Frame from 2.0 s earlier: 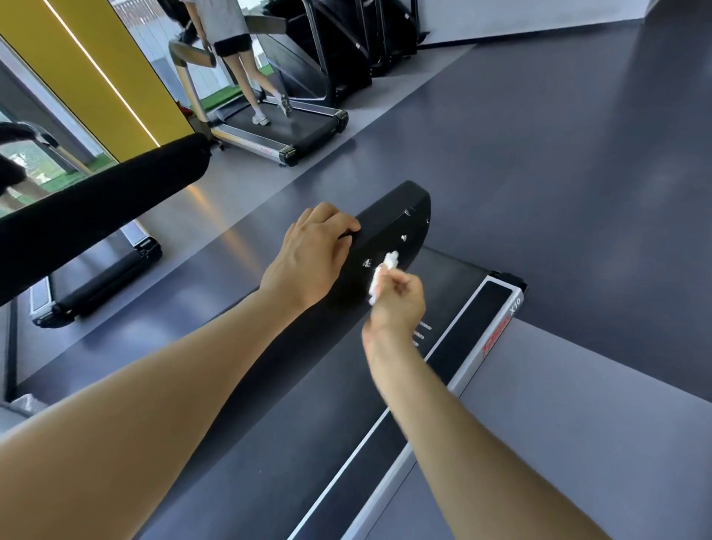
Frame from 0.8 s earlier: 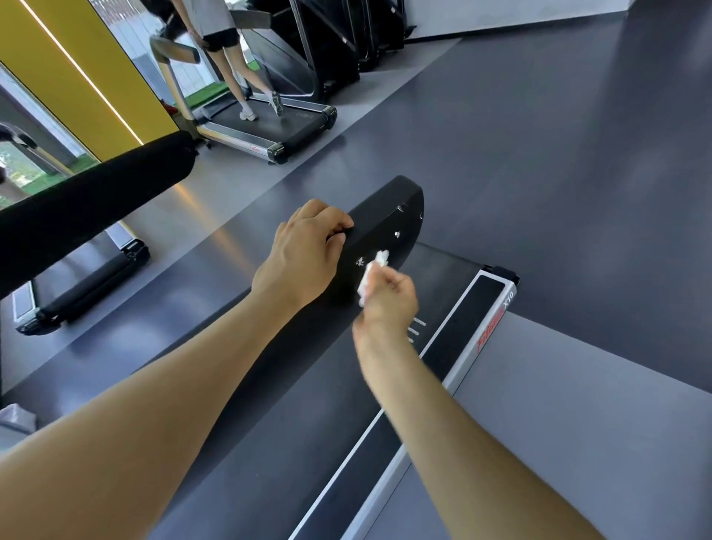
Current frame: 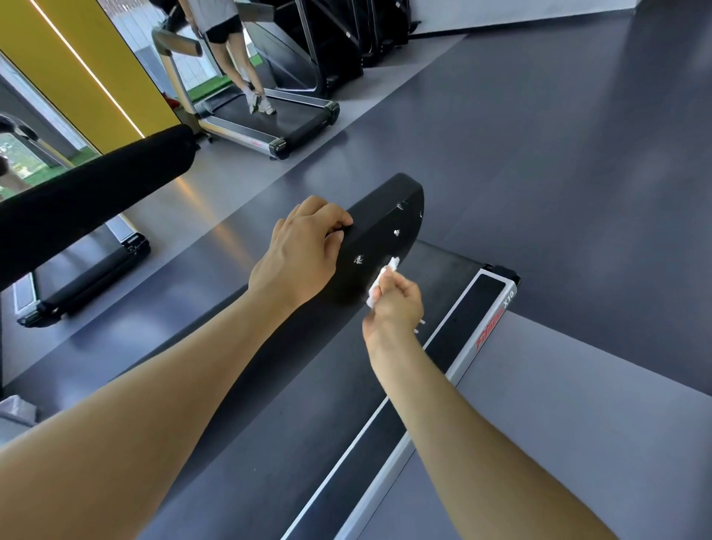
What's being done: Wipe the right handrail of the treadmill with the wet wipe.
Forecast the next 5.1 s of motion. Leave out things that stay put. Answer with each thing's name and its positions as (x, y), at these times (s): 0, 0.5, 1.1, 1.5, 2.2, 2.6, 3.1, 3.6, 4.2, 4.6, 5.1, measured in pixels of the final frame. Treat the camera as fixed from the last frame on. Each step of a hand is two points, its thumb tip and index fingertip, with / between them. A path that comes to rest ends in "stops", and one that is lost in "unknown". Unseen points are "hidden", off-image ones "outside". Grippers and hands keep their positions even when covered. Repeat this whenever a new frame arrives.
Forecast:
crumpled white wet wipe: (382, 279) (395, 270) (375, 215) (382, 223) (346, 276) (345, 267) (378, 235) (380, 217) (383, 213) (374, 240) (375, 249)
right hand: (382, 276)/(383, 275) (397, 264)/(396, 262) (376, 214)/(376, 216) (380, 223)/(382, 224) (343, 274)/(347, 274) (344, 268)/(347, 269) (379, 238)/(382, 237) (379, 217)/(383, 219) (384, 208)/(388, 212) (375, 235)/(376, 238) (376, 245)/(377, 247)

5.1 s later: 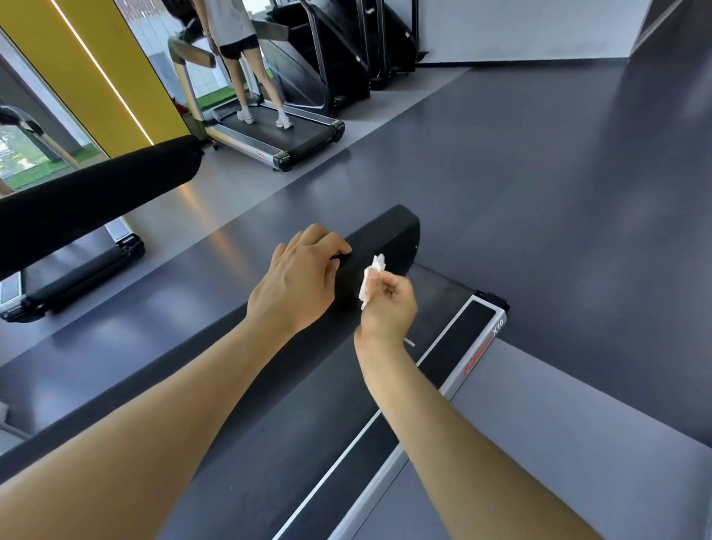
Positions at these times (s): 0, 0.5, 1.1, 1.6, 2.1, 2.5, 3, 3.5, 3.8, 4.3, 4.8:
crumpled white wet wipe: (370, 277) (380, 275) (413, 248) (422, 232) (408, 251) (411, 256) (440, 278) (436, 284) (408, 263) (416, 247) (394, 264)
left hand: (327, 255)/(346, 248) (328, 254)/(346, 248) (330, 253)/(347, 246) (371, 229)/(382, 222) (369, 237)/(381, 229) (369, 236)/(381, 230) (431, 275)/(433, 271) (412, 276)/(422, 268) (372, 228)/(385, 223) (369, 232)/(383, 231) (368, 232)/(382, 231)
right hand: (371, 273)/(372, 275) (381, 269)/(381, 271) (412, 248)/(413, 248) (421, 221)/(421, 227) (408, 246)/(411, 248) (412, 251)/(413, 256) (450, 271)/(452, 270) (448, 275)/(444, 272) (421, 262)/(414, 261) (426, 243)/(423, 240) (406, 255)/(400, 253)

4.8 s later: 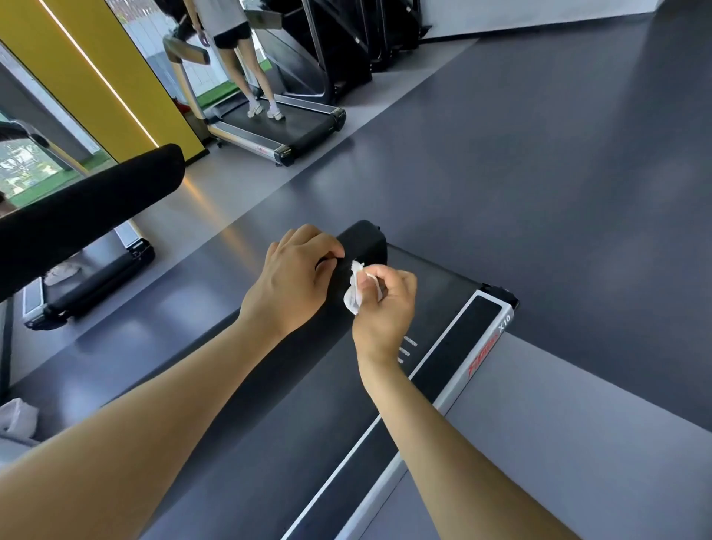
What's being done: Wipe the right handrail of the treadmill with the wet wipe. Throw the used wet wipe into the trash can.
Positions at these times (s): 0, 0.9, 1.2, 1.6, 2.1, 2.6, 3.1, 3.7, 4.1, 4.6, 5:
crumpled white wet wipe: (355, 289) (345, 277) (367, 245) (385, 250) (359, 273) (362, 307) (387, 363) (539, 226) (609, 118) (583, 30) (516, 36)
left hand: (323, 257)/(339, 255) (324, 255)/(337, 255) (324, 256)/(336, 254) (325, 256)/(338, 255) (324, 260)/(336, 255) (325, 255)/(338, 253) (318, 341)/(335, 322) (477, 248)/(481, 249) (558, 142)/(557, 142) (535, 73)/(534, 73) (488, 65)/(483, 68)
right hand: (369, 278)/(360, 278) (359, 264)/(349, 266) (379, 235)/(375, 236) (401, 243)/(397, 250) (372, 259)/(371, 269) (378, 298)/(372, 310) (402, 361)/(391, 363) (538, 207)/(541, 219) (609, 103)/(612, 110) (580, 18)/(583, 23) (510, 28)/(515, 33)

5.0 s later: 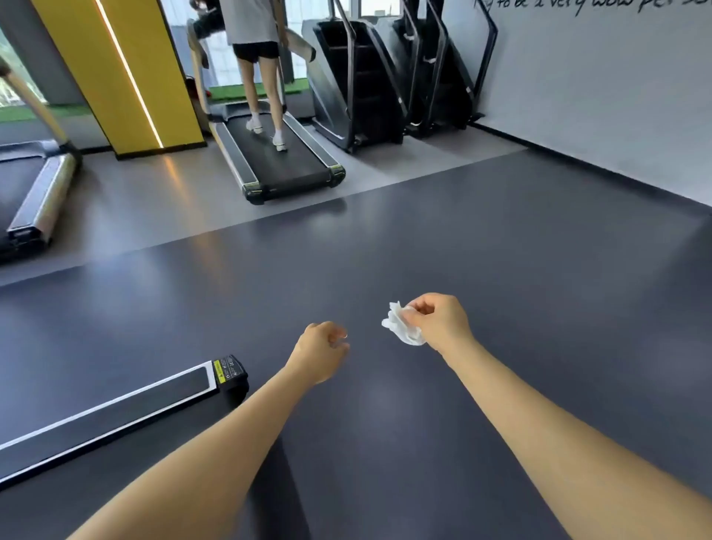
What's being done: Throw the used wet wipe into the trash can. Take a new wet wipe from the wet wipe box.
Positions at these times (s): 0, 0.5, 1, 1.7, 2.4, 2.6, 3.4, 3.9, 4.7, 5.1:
crumpled white wet wipe: (403, 324) (295, 209) (194, 160) (2, 161) outside outside outside outside hidden hidden
left hand: (344, 341)/(344, 333) (266, 239)/(263, 236) (178, 179)/(175, 180) outside outside outside outside outside outside outside
right hand: (396, 305)/(404, 316) (288, 199)/(296, 205) (184, 151)/(193, 156) outside outside outside outside outside outside outside

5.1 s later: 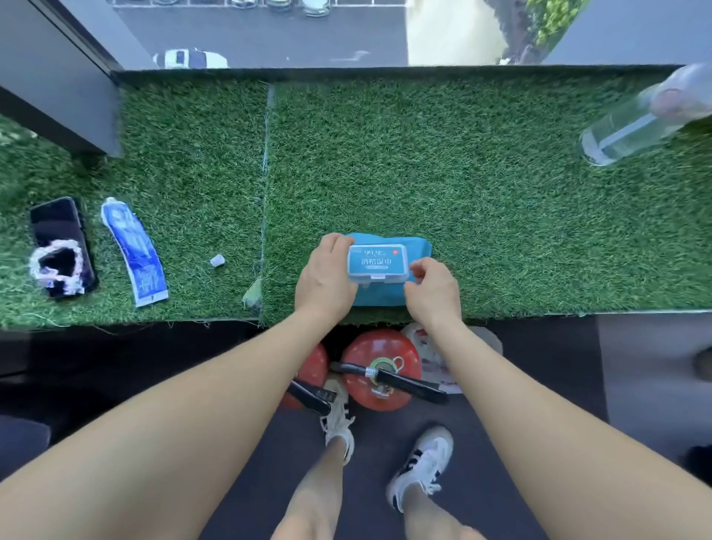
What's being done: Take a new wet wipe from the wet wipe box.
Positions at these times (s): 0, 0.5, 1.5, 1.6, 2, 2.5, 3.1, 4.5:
smooth white wet wipe: hidden hidden hidden hidden hidden (374, 270) (387, 218) (415, 272)
left hand: (357, 275)/(352, 241) (353, 216)/(349, 226) (365, 266)/(370, 255) (362, 263)/(363, 260) (351, 264)/(354, 258) (362, 272)/(365, 259) (362, 273)/(365, 257) (392, 245)/(398, 270)
right hand: (414, 279)/(410, 265) (408, 269)/(399, 260) (379, 272)/(377, 255) (381, 271)/(375, 258) (376, 252)/(374, 258) (370, 273)/(384, 280) (413, 210)/(417, 218) (430, 266)/(432, 260)

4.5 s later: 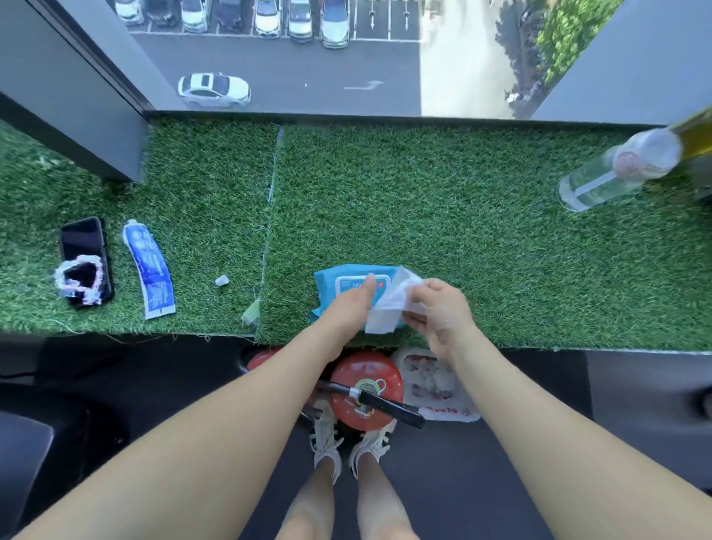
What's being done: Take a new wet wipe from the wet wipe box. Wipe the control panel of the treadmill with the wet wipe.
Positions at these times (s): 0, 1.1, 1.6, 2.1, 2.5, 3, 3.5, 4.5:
teal wet wipe pack with flip lid: (358, 291) (351, 317) stops

